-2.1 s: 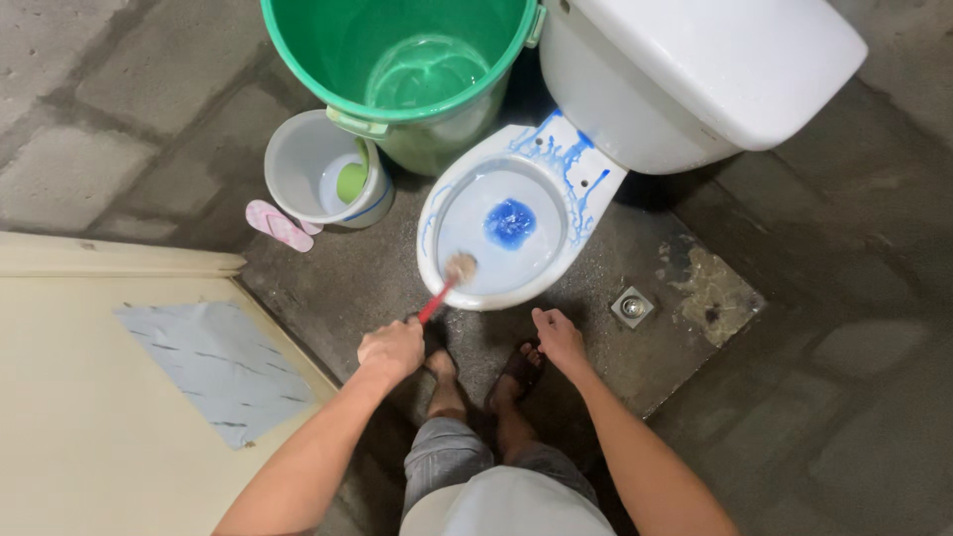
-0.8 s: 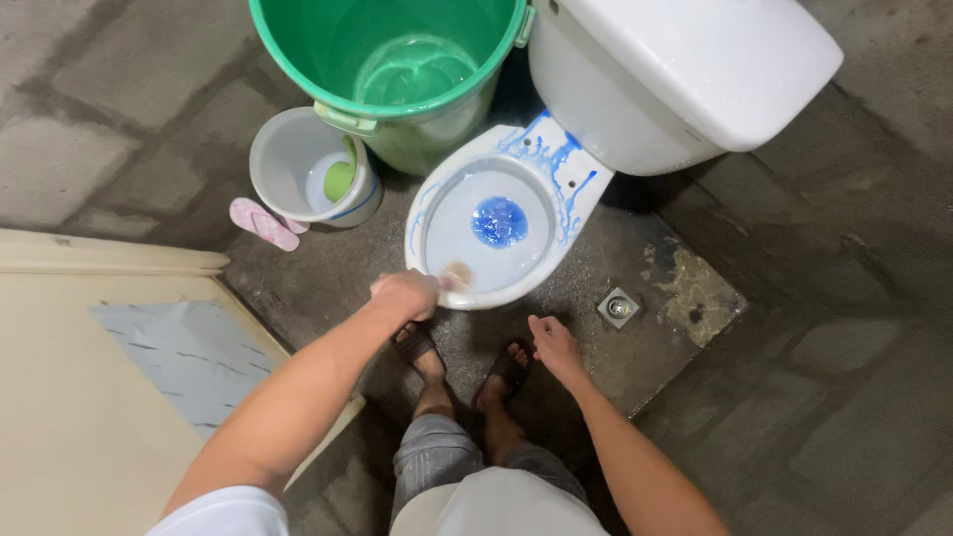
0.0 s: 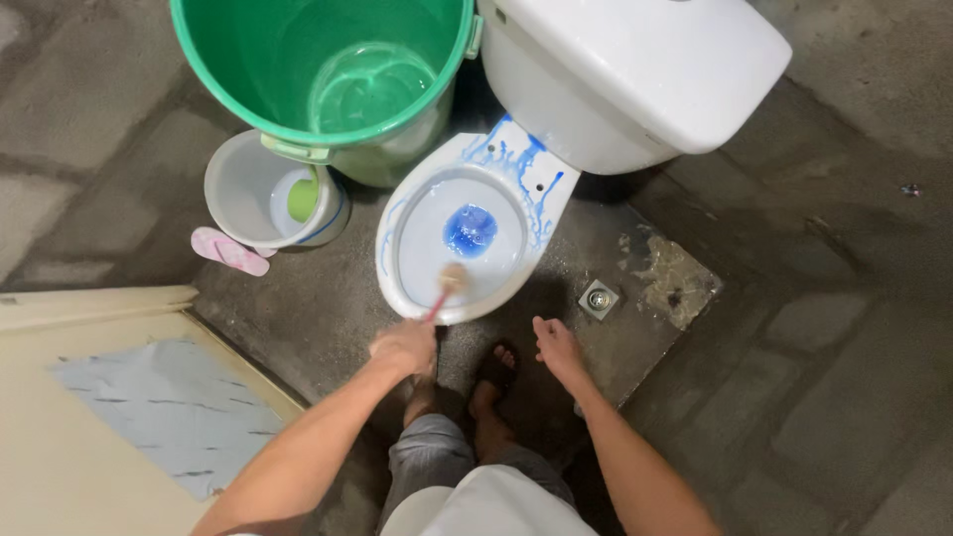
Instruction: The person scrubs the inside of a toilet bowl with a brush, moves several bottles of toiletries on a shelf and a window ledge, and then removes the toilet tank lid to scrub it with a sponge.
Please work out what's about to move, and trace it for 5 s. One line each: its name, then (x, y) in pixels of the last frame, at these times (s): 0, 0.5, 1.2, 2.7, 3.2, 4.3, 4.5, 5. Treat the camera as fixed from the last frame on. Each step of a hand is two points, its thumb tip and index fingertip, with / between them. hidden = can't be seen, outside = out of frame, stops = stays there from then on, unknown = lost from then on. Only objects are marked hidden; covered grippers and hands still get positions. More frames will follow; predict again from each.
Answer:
red-handled toilet brush: (433, 313) (409, 242) (448, 256) (449, 249) (442, 237) (444, 303) (401, 317) (475, 262)
left hand: (428, 355)/(421, 344) (390, 282)/(390, 270) (427, 283)/(430, 285) (441, 269)/(439, 272) (426, 263)/(425, 247) (411, 334)/(422, 329) (366, 348)/(375, 338) (466, 290)/(463, 312)
right hand: (537, 318)/(540, 335) (517, 300)/(519, 318) (504, 279)/(505, 297) (490, 289)/(487, 307) (487, 286)/(482, 304) (500, 314)/(497, 330) (504, 319)/(505, 335) (521, 328)/(520, 343)

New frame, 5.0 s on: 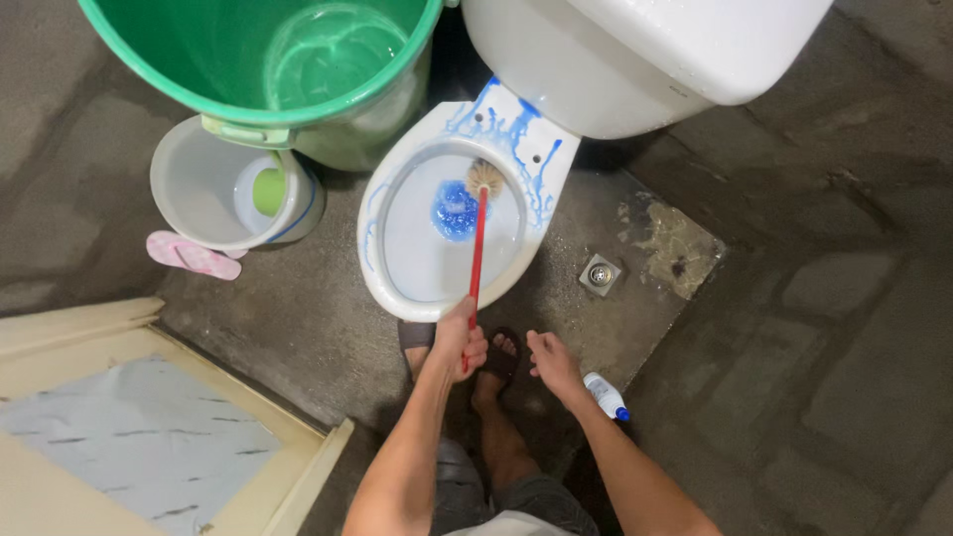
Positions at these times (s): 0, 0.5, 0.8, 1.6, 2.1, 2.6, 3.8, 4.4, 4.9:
red-handled toilet brush: (476, 268) (481, 266) (447, 254) (451, 247) (444, 268) (473, 252) (444, 252) (424, 316) (466, 321)
left hand: (469, 300)/(469, 326) (472, 297)/(477, 313) (454, 285)/(461, 289) (464, 275)/(468, 266) (438, 323)/(426, 292) (481, 291)/(470, 268) (436, 286)/(430, 269) (399, 351)/(408, 338) (451, 359)/(455, 342)
right hand: (532, 333)/(531, 348) (533, 325)/(530, 339) (540, 324)/(537, 339) (543, 317)/(542, 332) (542, 317)/(542, 333) (542, 307)/(539, 322) (503, 292)/(498, 310) (510, 301)/(508, 319) (518, 312)/(518, 327)

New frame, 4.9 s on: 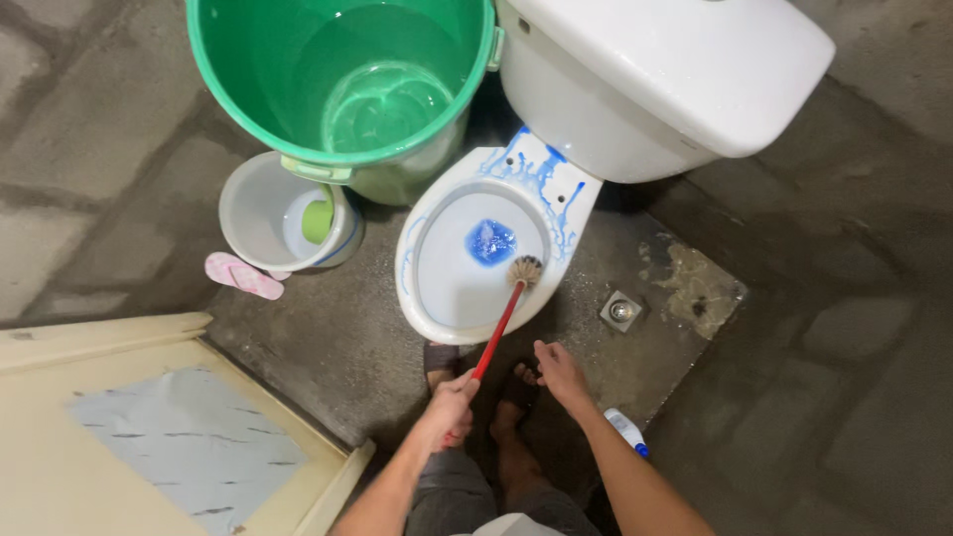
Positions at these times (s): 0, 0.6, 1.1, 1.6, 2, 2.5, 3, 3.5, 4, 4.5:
red-handled toilet brush: (490, 348) (484, 270) (463, 346) (462, 259) (420, 339) (445, 295) (449, 283) (443, 295) (458, 350) (466, 285)
left hand: (474, 383)/(478, 368) (493, 292)/(498, 292) (445, 386)/(452, 375) (444, 295)/(441, 284) (413, 387)/(409, 400) (452, 340)/(450, 352) (452, 323)/(451, 339) (445, 328)/(441, 337) (442, 388)/(438, 377) (469, 317)/(466, 337)
right hand: (539, 344)/(539, 358) (561, 346)/(559, 363) (559, 341)/(554, 356) (547, 331)/(543, 346) (534, 321)/(532, 336) (533, 322)/(533, 341) (546, 326)/(548, 337) (563, 330)/(565, 337) (566, 333)/(564, 344) (561, 337)/(561, 352)

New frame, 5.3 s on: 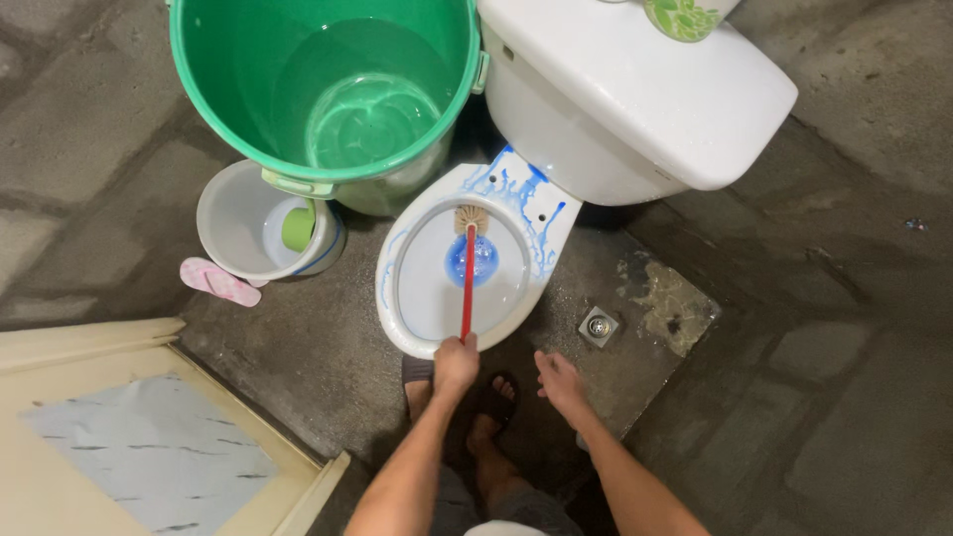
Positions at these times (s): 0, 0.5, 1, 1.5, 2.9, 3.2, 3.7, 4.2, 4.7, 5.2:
red-handled toilet brush: (468, 298) (461, 304) (453, 293) (475, 293) (480, 290) (452, 291) (481, 308) (451, 315) (489, 328) (468, 327)
left hand: (470, 332)/(463, 347) (464, 335)/(460, 349) (448, 326)/(436, 337) (470, 323)/(464, 327) (476, 308)/(479, 319) (436, 315)/(431, 301) (474, 340)/(475, 340) (462, 331)/(473, 340) (481, 371)/(482, 363) (497, 348)/(497, 341)
right hand: (538, 354)/(539, 368) (543, 356)/(542, 371) (535, 357)/(534, 373) (536, 353)/(534, 367) (506, 348)/(505, 364) (508, 354)/(506, 367) (521, 358)/(519, 371) (538, 367)/(537, 376) (552, 371)/(551, 384) (551, 367)/(554, 379)

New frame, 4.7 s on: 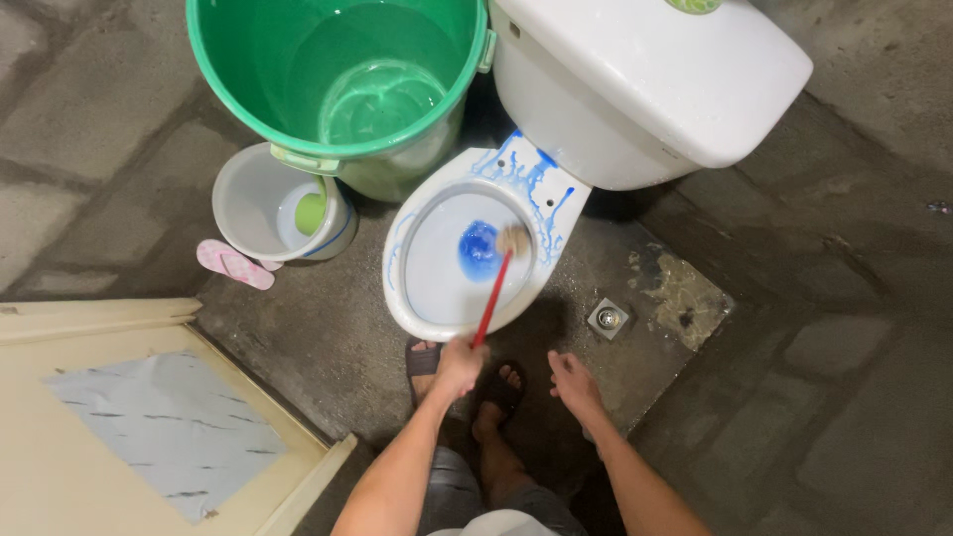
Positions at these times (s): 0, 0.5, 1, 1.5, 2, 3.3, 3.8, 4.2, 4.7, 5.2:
red-handled toilet brush: (488, 310) (467, 308) (449, 317) (462, 278) (455, 269) (459, 322) (474, 313) (470, 281) (478, 293) (456, 336)
left hand: (480, 352)/(482, 344) (496, 329)/(496, 323) (430, 358)/(427, 338) (452, 309)/(448, 301) (436, 310)/(435, 284) (432, 359)/(435, 350) (454, 360)/(460, 348) (460, 315)/(464, 308) (459, 323)/(464, 318) (445, 363)/(458, 356)
right hand: (552, 354)/(551, 366) (550, 349)/(554, 362) (555, 350)/(556, 366) (538, 350)/(538, 364) (524, 331)/(522, 347) (528, 336)/(530, 351) (529, 341)/(532, 354) (529, 339)/(530, 351) (526, 345)/(528, 358) (465, 358)/(477, 325)

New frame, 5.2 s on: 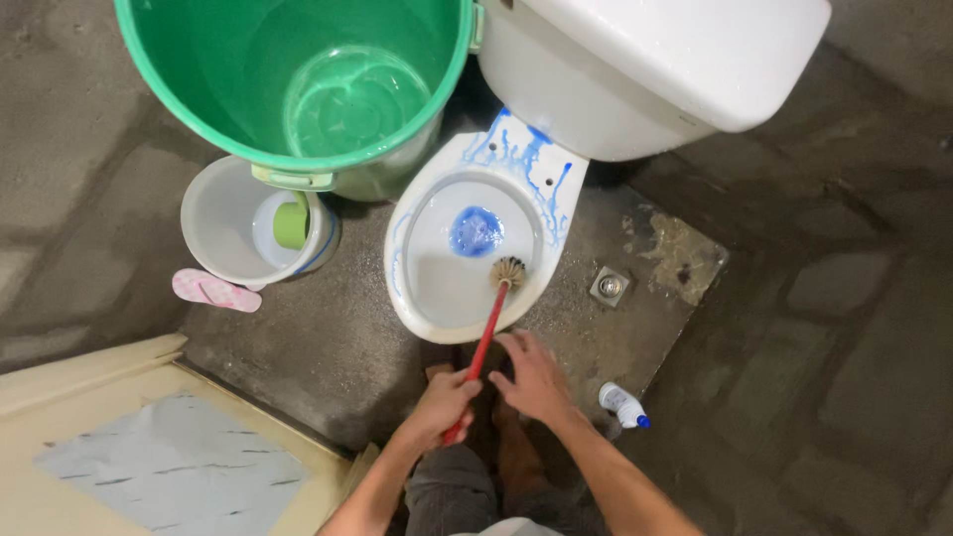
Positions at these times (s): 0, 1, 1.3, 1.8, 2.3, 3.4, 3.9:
red-handled toilet brush: (481, 351) (535, 245) (535, 252) (534, 260) (520, 259) (537, 252) (519, 294)
left hand: (475, 383)/(486, 371) (539, 262)/(535, 259) (538, 265)/(517, 275) (525, 276)/(509, 285) (507, 263)/(501, 264) (524, 249)/(525, 245) (514, 303)/(503, 293)
right hand: (495, 374)/(502, 339) (520, 203)/(524, 231) (566, 181)/(565, 215) (596, 173)/(605, 178) (578, 259)/(602, 258) (583, 275)/(595, 303) (572, 298)/(597, 317)

